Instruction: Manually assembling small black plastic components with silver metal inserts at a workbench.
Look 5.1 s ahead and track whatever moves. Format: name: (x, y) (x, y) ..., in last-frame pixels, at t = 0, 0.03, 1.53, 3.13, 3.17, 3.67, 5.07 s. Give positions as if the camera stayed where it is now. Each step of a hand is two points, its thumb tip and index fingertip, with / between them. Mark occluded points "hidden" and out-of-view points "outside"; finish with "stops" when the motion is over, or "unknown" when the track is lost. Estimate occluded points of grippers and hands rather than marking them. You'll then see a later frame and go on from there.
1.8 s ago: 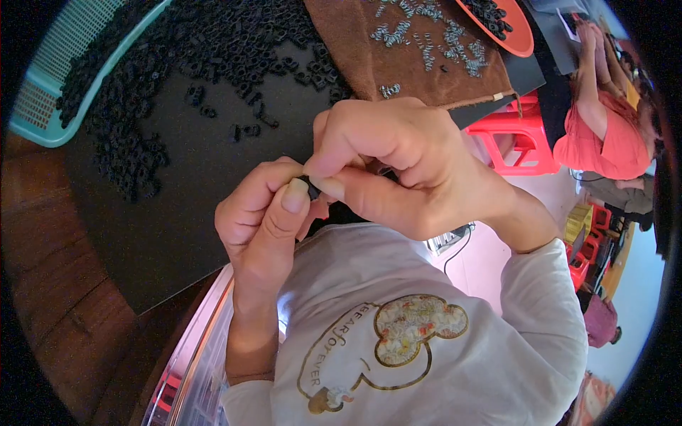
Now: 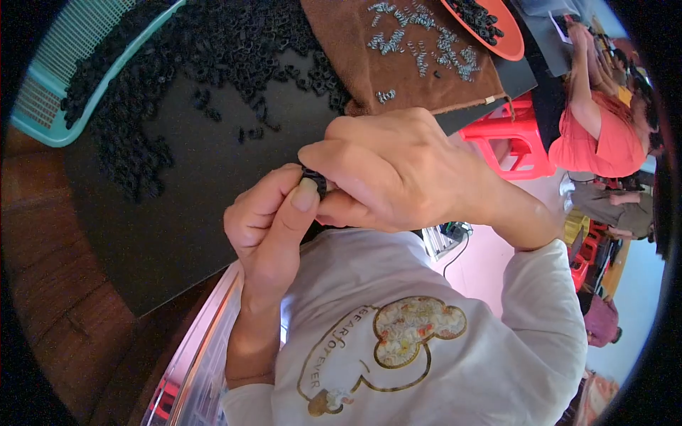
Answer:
black plastic cord lock: (314, 181) (314, 179) (458, 4) hidden hidden hidden hidden
round black plastic housing: hidden hidden hidden (228, 102) (231, 100) hidden (312, 166)
left hand: (307, 199)/(316, 173) (308, 198)/(318, 174) (299, 193)/(327, 198) (321, 180)/(341, 197) (321, 179)/(340, 197) (285, 166)/(300, 160) (298, 170)/(315, 166)
right hand: (332, 194)/(340, 171) (332, 192)/(339, 166) (467, 11)/(464, 5) (246, 104)/(245, 90) (252, 103)/(252, 87) (336, 174)/(334, 147) (432, 67)/(434, 55)

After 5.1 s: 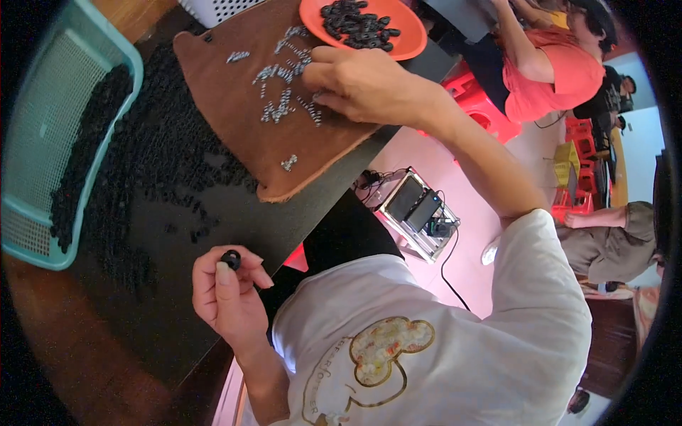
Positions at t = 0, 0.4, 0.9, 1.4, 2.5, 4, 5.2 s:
round black plastic housing: (231, 259) (228, 263) (217, 264) (220, 260) (236, 269) (215, 288) (228, 278)
small silver spring: hidden (264, 173) (212, 260) hidden hidden hidden hidden
small black plastic plunger: hidden hidden hidden hidden hidden (209, 292) (221, 278)
left hand: (220, 267)/(235, 257) (217, 273)/(229, 260) (204, 276)/(218, 257) (205, 270)/(223, 256) (221, 277)/(238, 266) (201, 300)/(217, 283) (225, 283)/(241, 268)
right hand: (325, 99)/(322, 87) (279, 174)/(282, 156) (228, 256)/(221, 247) (230, 265)/(215, 257) (176, 240)/(169, 234) (215, 293)/(219, 287) (228, 275)/(229, 277)

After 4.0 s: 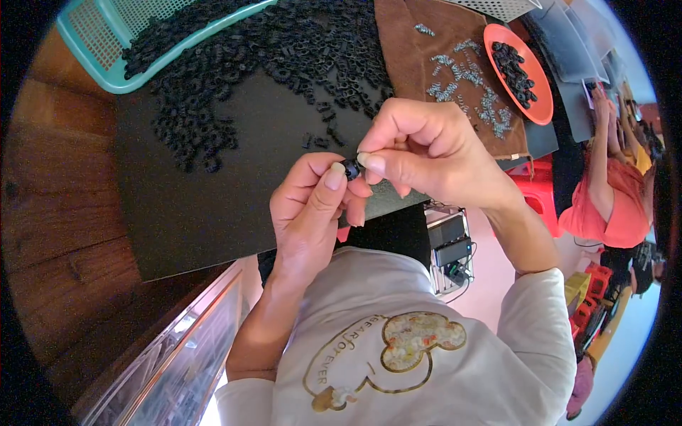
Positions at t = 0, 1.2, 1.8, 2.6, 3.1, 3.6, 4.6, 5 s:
round black plastic housing: (350, 169) (366, 170) (357, 170) (357, 164) (376, 177) (368, 178) (533, 69) hidden
left hand: (330, 170)/(351, 168) (355, 174)/(370, 174) (347, 172)/(360, 170) (348, 167)/(365, 178) (365, 176)/(381, 182) (356, 179)/(372, 186) (346, 177)/(367, 189) (354, 184)/(374, 198)
right hand: (369, 167)/(373, 166) (382, 164)/(384, 166) (375, 168)/(374, 170) (375, 161)/(375, 161) (374, 194)/(380, 157) (372, 196)/(375, 158) (529, 79)/(533, 62) (484, 60)/(478, 40)

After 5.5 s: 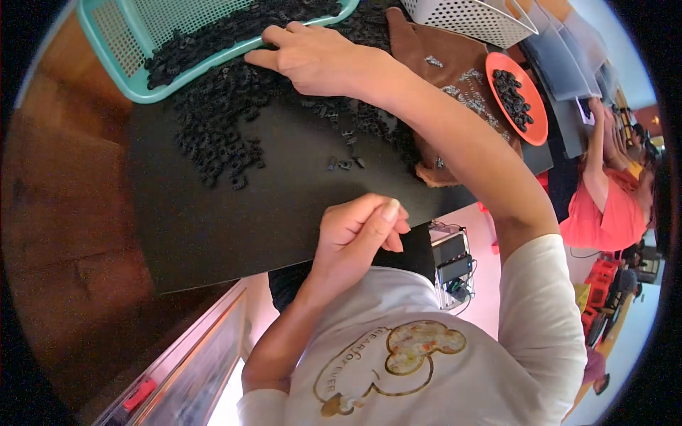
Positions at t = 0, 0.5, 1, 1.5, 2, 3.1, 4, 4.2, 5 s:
round black plastic housing: hidden hidden hidden hidden (362, 153) (377, 209) (375, 202) (364, 194) (354, 187)
small silver spring: hidden hidden hidden hidden hidden hidden (456, 95) (437, 121) (365, 182)
left hand: (391, 207)/(401, 220) (395, 212)/(404, 230) (406, 228)/(405, 240) (401, 227)/(402, 237) (380, 214)/(393, 225) (355, 205)/(378, 208) (358, 202)/(379, 204) (346, 192)/(371, 200) (325, 181)/(360, 186)
right hand: (297, 65)/(256, 57) (310, 128)/(277, 121) (391, 140)/(363, 121) (325, 148)/(320, 138) (373, 161)/(352, 125) (406, 216)/(408, 198) (465, 106)/(465, 94) (447, 132)/(441, 126) (379, 190)/(375, 176)

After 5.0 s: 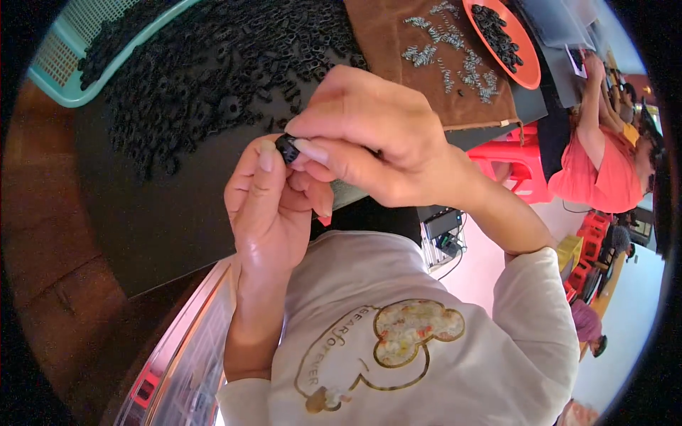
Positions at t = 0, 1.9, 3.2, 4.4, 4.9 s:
round black plastic housing: (287, 148) (221, 158) (278, 137) (279, 123) (294, 118)
small silver spring: (293, 142) (224, 155) hidden hidden hidden
left hand: (249, 147)/(294, 147) (189, 163)/(233, 161) (249, 138)/(285, 135) (258, 127)/(284, 125) (276, 126)/(300, 130)
right hand: (315, 149)/(305, 132) (317, 69)/(314, 60) (311, 122)/(311, 124) (310, 122)/(320, 127) (309, 101)/(307, 96)

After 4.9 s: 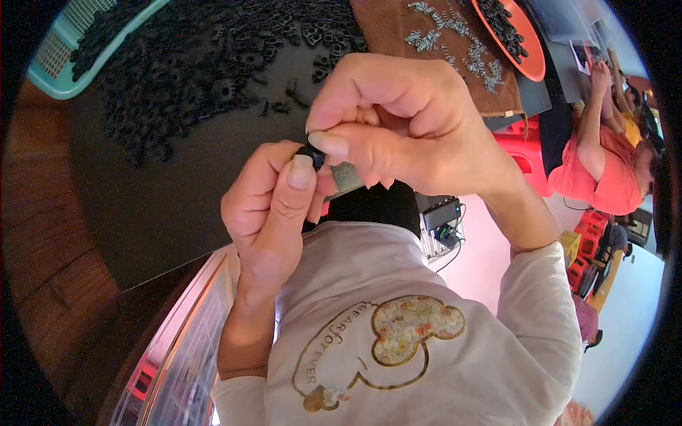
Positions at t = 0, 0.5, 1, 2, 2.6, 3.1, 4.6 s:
round black plastic housing: (311, 157) (324, 140) (326, 155) (390, 198) hidden hidden hidden
left hand: (293, 160)/(314, 159) (316, 159)/(338, 160) (312, 160)/(328, 141) (305, 240)/(332, 226) (305, 220)/(334, 220) (325, 220)/(348, 230) (282, 205)/(294, 149)
right hand: (327, 144)/(324, 137) (333, 174)/(327, 132) (324, 161)/(339, 137) (396, 208)/(409, 178) (524, 66)/(529, 53) (501, 67)/(502, 43) (297, 215)/(289, 189)

